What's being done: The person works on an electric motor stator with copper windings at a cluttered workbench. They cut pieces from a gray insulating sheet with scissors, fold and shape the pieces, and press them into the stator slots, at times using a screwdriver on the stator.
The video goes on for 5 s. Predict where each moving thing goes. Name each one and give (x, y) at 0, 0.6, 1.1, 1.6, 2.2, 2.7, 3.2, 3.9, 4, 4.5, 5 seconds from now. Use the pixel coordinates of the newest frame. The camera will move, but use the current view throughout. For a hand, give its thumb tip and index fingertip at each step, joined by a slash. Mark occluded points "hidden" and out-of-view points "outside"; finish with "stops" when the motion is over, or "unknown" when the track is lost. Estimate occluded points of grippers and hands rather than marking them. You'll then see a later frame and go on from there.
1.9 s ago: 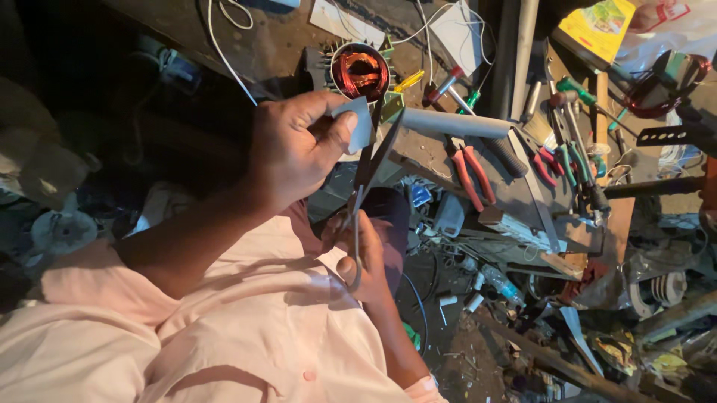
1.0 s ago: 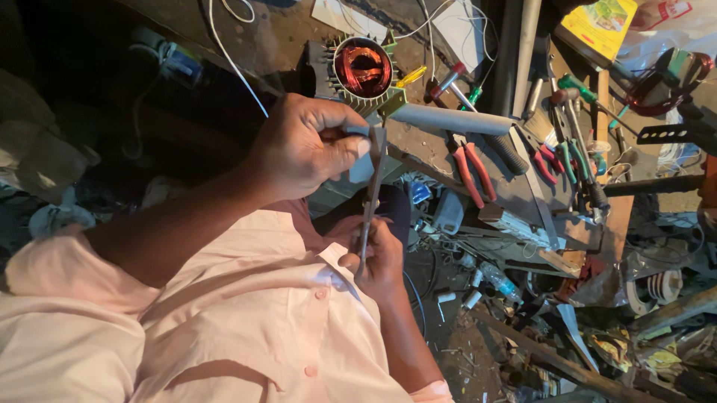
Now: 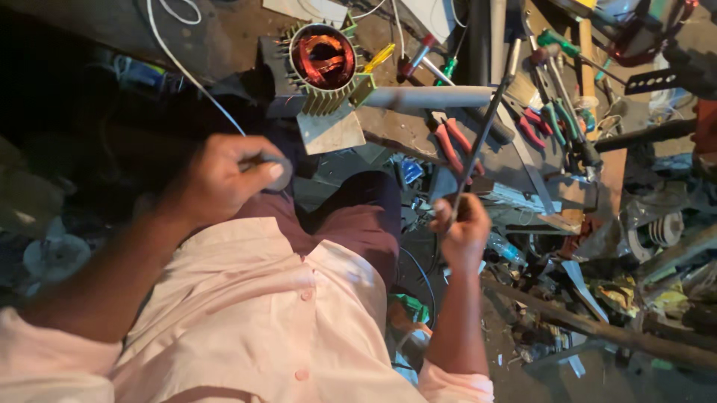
large metal scissors: (475, 154) (525, 121) (512, 134) stops
small gray insulation piece: (279, 174) (288, 198) (326, 197) (363, 214) (366, 216) (369, 219) (357, 209) (344, 216) (353, 212) (419, 187) (421, 208)
left hand: (277, 171)/(282, 170) (286, 196)/(289, 197) (322, 198)/(324, 193) (291, 126)/(271, 41) (327, 126)/(286, 64) (354, 55)/(357, 45) outside unknown
right hand: (439, 202)/(444, 203) (506, 157)/(521, 162) (365, 207)/(367, 193) (362, 219)/(364, 217) (367, 222)/(366, 222) (368, 224)/(371, 225) (358, 214)/(358, 213) (347, 221)/(351, 220) (356, 218)/(359, 218) (418, 194)/(421, 194) (421, 214)/(423, 214)

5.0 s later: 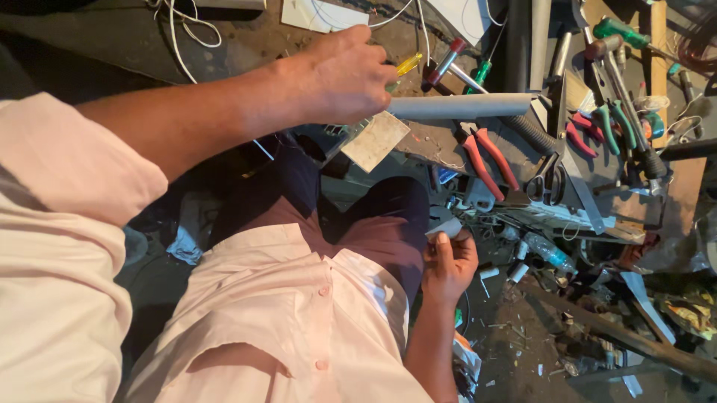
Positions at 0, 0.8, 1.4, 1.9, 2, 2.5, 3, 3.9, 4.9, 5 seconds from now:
small gray insulation piece: (445, 228) (440, 229) (434, 170) (370, 80) hidden hidden hidden (403, 137) hidden hidden
motor stator with copper windings: (345, 112) (345, 112) (345, 112) (338, 84) (339, 84) (339, 78) (338, 79) (344, 86) (331, 78) (326, 76)
left hand: (362, 103)/(357, 102) (361, 51)/(368, 40) (319, 33)/(310, 28) (346, 112)/(333, 92) (337, 108)/(334, 99) (344, 106)/(345, 94) (347, 109)/(338, 105) (353, 94)/(356, 87) (342, 82)/(339, 75) (341, 78)/(336, 71)
right hand: (444, 236)/(447, 236) (440, 234)/(444, 234) (443, 177)/(443, 177) (373, 78)/(386, 84) (362, 74)/(380, 86) (356, 77)/(368, 82) (350, 76)/(366, 86) (411, 149)/(416, 139) (362, 88)/(374, 102) (357, 82)/(369, 98)

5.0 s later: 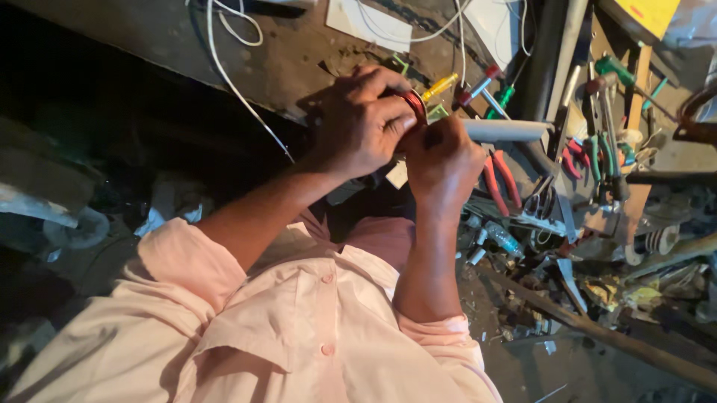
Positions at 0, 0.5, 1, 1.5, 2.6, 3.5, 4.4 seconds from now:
small gray insulation piece: hidden hidden hidden (446, 133) (463, 150) (445, 150) (454, 148)
motor stator with copper windings: (398, 115) (394, 110) (396, 113) (421, 125) (447, 144) stops
left hand: (413, 121)/(410, 114) (413, 118)/(407, 110) (395, 109)/(386, 59) (422, 131)/(430, 87) (447, 138)/(469, 107) (443, 145)/(473, 114) (447, 142)/(473, 111)
right hand: (420, 120)/(430, 137) (416, 113)/(427, 115) (432, 112)/(438, 109) (429, 134)/(447, 126) (464, 157)/(470, 153) (444, 159)/(449, 158) (455, 159)/(460, 159)

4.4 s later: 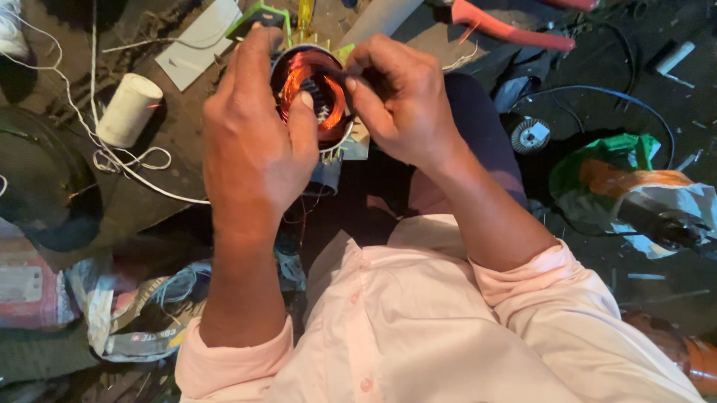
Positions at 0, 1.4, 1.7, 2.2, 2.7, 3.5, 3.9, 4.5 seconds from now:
motor stator with copper windings: (310, 97) (325, 93) (318, 94) (314, 91) (288, 102) (238, 91) (235, 85) (267, 53)
left hand: (294, 96)/(267, 34) (307, 94)/(283, 27) (297, 93)/(273, 28) (302, 98)/(272, 32) (270, 107)/(240, 58) (215, 88)/(190, 39) (209, 82)/(184, 37) (240, 49)/(199, 9)
right hand: (353, 79)/(358, 72) (347, 65)/(351, 48) (344, 66)/(355, 50) (349, 84)/(361, 78) (326, 93)/(342, 77) (280, 124)/(238, 104) (269, 103)/(239, 105) (251, 42)/(258, 45)

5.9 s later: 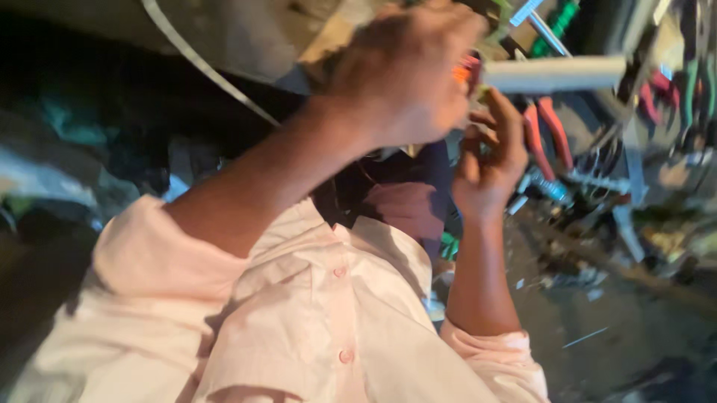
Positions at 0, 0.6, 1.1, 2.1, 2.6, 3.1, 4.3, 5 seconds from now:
large metal scissors: (614, 121) (614, 121) (614, 121) (614, 121) (614, 121) (619, 107) (507, 132) (503, 128)
motor stator with copper windings: (454, 78) (471, 105) (457, 97) (446, 60) stops
long gray insulation strip: (549, 74) (549, 74) (549, 74) (554, 96) (605, 133) (514, 47) (648, 96) (666, 102)
left hand: (451, 71)/(459, 43) (468, 88)/(475, 68) (430, 62)/(464, 39) (434, 83)/(445, 21) (500, 108)/(504, 94) (413, 19)/outside (536, 32)/(535, 25) (526, 36)/(531, 29)
right hand: (478, 146)/(492, 94) (468, 143)/(479, 116) (434, 146)/(455, 108) (518, 91)/(516, 79) (586, 153)/(620, 141) (578, 152)/(607, 139) (489, 209)/(458, 175) (475, 198)/(455, 173)

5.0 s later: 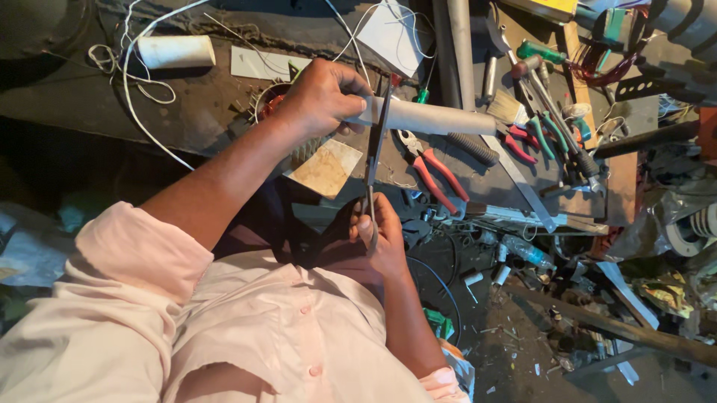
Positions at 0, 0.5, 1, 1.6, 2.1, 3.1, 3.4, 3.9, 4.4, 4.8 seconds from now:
large metal scissors: (373, 166) (375, 152) (370, 123) (390, 145) (342, 172) (329, 187) (337, 200) (402, 169) (421, 106) (411, 101)
long gray insulation strip: (423, 118) (430, 109) (387, 119) (387, 119) (387, 119) (387, 119) (387, 119) (387, 119) (373, 109) (370, 100)
small gray insulation piece: hidden hidden (353, 73) (345, 185) (311, 133) (311, 145) (311, 158) (266, 158) (265, 189) (318, 200)
left hand: (364, 104)/(369, 101) (363, 95)/(369, 95) (353, 67)/(358, 64) (325, 196)/(331, 166) (304, 134)/(310, 130) (310, 143)/(315, 139) (309, 148)/(319, 146) (262, 153)/(271, 154) (261, 186)/(262, 179) (306, 198)/(307, 191)
right hand: (363, 220)/(358, 210) (361, 211)/(359, 204) (356, 176)/(359, 180) (349, 198)/(362, 195) (334, 249)/(328, 221) (314, 257)/(327, 227) (322, 261)/(344, 240) (385, 205)/(407, 198) (424, 138)/(436, 126) (318, 215)/(325, 207)

